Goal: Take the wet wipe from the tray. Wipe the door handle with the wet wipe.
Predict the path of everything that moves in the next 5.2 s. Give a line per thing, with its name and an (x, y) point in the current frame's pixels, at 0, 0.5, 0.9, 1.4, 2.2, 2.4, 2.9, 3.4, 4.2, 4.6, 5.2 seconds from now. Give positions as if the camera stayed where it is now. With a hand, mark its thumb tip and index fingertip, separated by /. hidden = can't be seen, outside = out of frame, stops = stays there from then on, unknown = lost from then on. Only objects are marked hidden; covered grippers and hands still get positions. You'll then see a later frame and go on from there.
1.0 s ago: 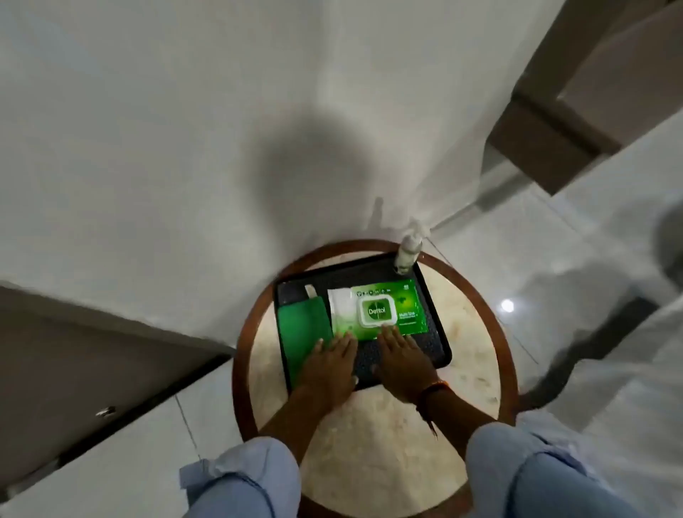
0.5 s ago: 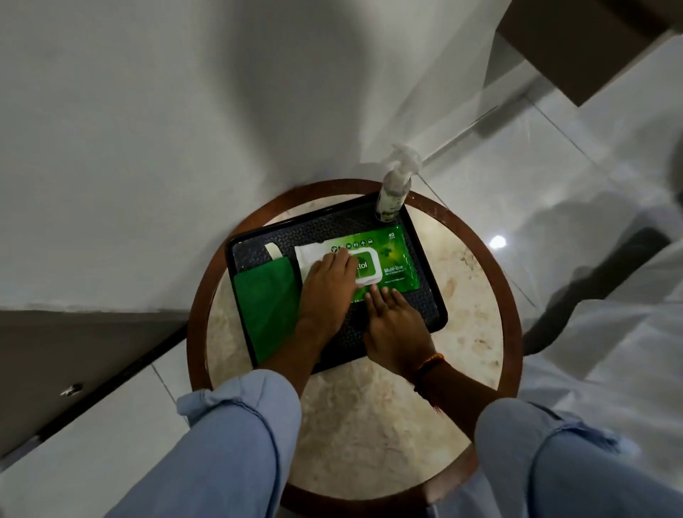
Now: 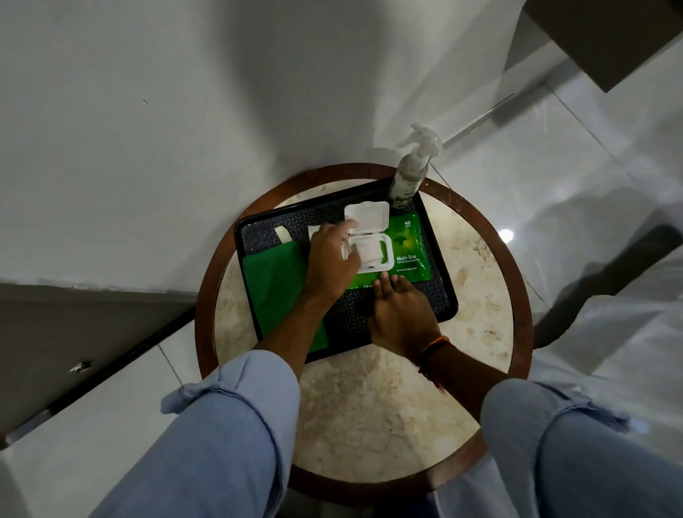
white wet wipe: (366, 250) (366, 256) (186, 322) outside outside outside hidden hidden hidden hidden hidden
green wipes pack with white flip lid: (371, 253) (368, 255) (331, 273) stops
left hand: (351, 255)/(354, 234) (358, 250)/(354, 242) (171, 320)/(168, 324) outside outside outside unknown
right hand: (378, 318)/(390, 295) (382, 317)/(391, 290) (226, 289)/(221, 302) outside outside outside unknown

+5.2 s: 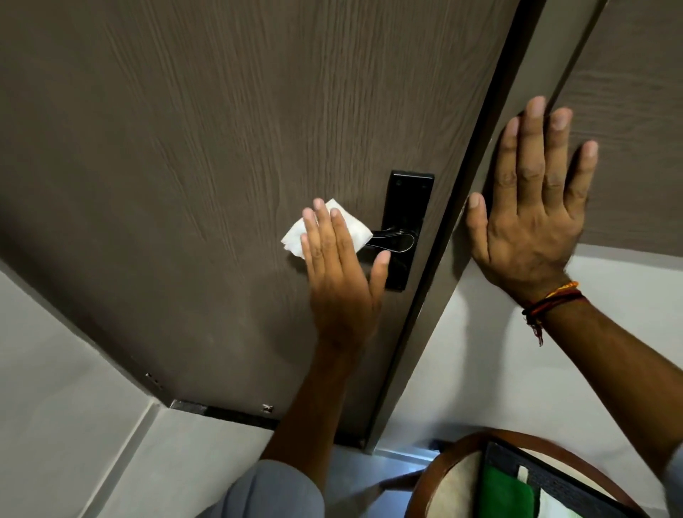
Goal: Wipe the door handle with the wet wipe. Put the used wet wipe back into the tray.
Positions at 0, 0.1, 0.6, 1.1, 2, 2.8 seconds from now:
white wet wipe: (327, 232) (362, 234) (337, 230) (319, 229) (490, 404) outside
left hand: (373, 245)/(327, 216) (416, 260)/(368, 220) (400, 253)/(339, 222) (367, 251)/(312, 223) (480, 387)/(485, 382) outside
right hand: (484, 185)/(531, 117) (484, 186)/(530, 119) (484, 186)/(530, 120) (484, 186)/(532, 118) (512, 409)/(501, 388) outside

